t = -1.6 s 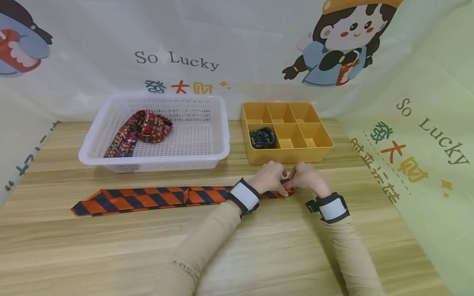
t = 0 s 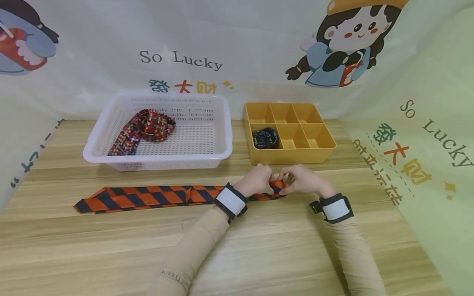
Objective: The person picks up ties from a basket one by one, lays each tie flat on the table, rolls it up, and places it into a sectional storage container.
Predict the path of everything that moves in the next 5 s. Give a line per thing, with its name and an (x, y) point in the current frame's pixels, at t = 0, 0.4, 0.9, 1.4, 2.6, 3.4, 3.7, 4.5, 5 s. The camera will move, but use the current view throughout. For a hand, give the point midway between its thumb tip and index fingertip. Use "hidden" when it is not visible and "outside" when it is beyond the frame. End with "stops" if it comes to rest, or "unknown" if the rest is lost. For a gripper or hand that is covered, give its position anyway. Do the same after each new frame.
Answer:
orange and navy striped tie: (187, 195) (186, 195) (185, 195) (185, 196) (181, 195) (181, 196) (180, 196) stops
left hand: (262, 187) (267, 184) (261, 185) (260, 186) (248, 187) (241, 187) (253, 188) (253, 190) (247, 191)
right hand: (271, 186) (270, 186) (263, 185) (261, 186) (255, 185) (262, 184) (258, 186) (254, 187) (249, 188)

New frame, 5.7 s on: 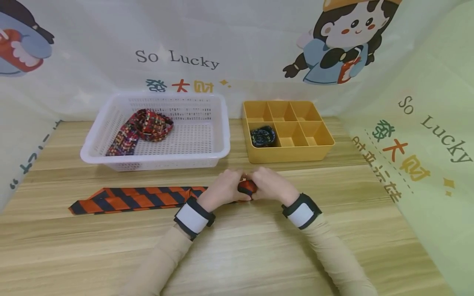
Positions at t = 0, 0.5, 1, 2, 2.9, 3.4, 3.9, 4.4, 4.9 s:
orange and navy striped tie: (170, 197) (170, 196) (169, 196) (166, 195) (166, 192) (166, 191) (168, 189) (172, 189) (176, 187)
left hand: (242, 186) (237, 187) (236, 189) (228, 190) (226, 189) (222, 188) (222, 188) (222, 187) (224, 185)
right hand: (243, 186) (242, 189) (240, 190) (234, 189) (229, 189) (228, 189) stops

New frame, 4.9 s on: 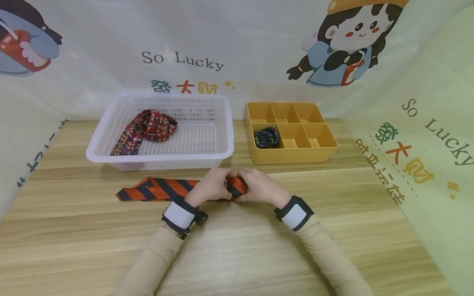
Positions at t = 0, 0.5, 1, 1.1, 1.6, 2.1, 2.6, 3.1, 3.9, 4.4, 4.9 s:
orange and navy striped tie: (180, 187) (183, 186) (187, 184) (187, 184) (184, 183) (186, 185) (189, 184) (190, 182) (235, 184) (230, 183) (230, 183)

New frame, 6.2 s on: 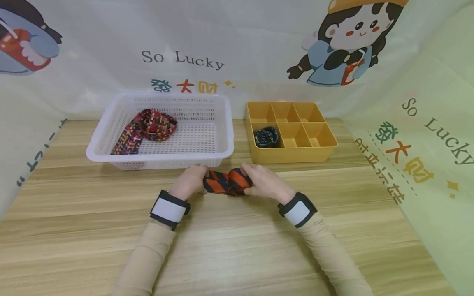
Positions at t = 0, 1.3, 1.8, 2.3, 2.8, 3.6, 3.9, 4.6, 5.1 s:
orange and navy striped tie: (230, 183) (232, 189) (241, 185) (239, 185) (235, 187) (233, 184) (229, 183) (235, 186) (261, 187)
left hand: (204, 182) (212, 185) (231, 184) (231, 181) (230, 178) (224, 174) (219, 171) (226, 175) (261, 154)
right hand: (238, 181) (237, 179) (240, 183) (232, 183) (227, 183) (226, 176) (225, 183) (226, 182) (253, 183)

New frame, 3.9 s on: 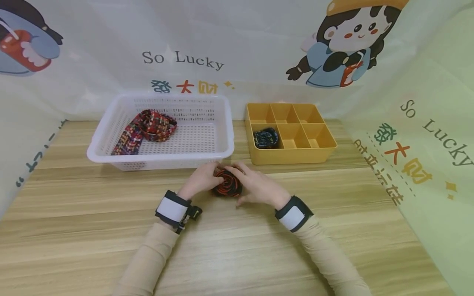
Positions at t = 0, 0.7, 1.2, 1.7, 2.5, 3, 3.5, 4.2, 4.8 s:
orange and navy striped tie: (228, 183) (234, 186) (260, 188) (295, 141) (287, 131) (285, 136) (285, 138) (290, 138) (292, 139)
left hand: (219, 171) (225, 175) (260, 155) stops
right hand: (225, 183) (226, 183) (252, 183) (280, 143) (277, 130) (276, 136) (275, 138) (271, 130) (247, 143)

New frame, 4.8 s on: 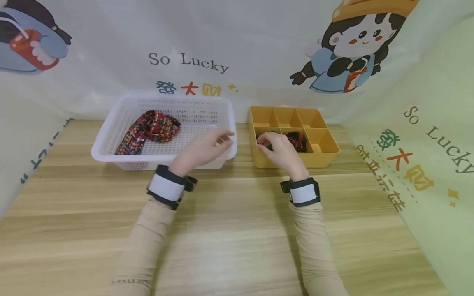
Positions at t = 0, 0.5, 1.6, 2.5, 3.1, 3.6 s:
multicolored checkered tie: (150, 129) hidden (168, 138) (189, 130) (207, 133) (233, 126)
right hand: (250, 145) (237, 155) (233, 157) (189, 133) (204, 119) (234, 102)

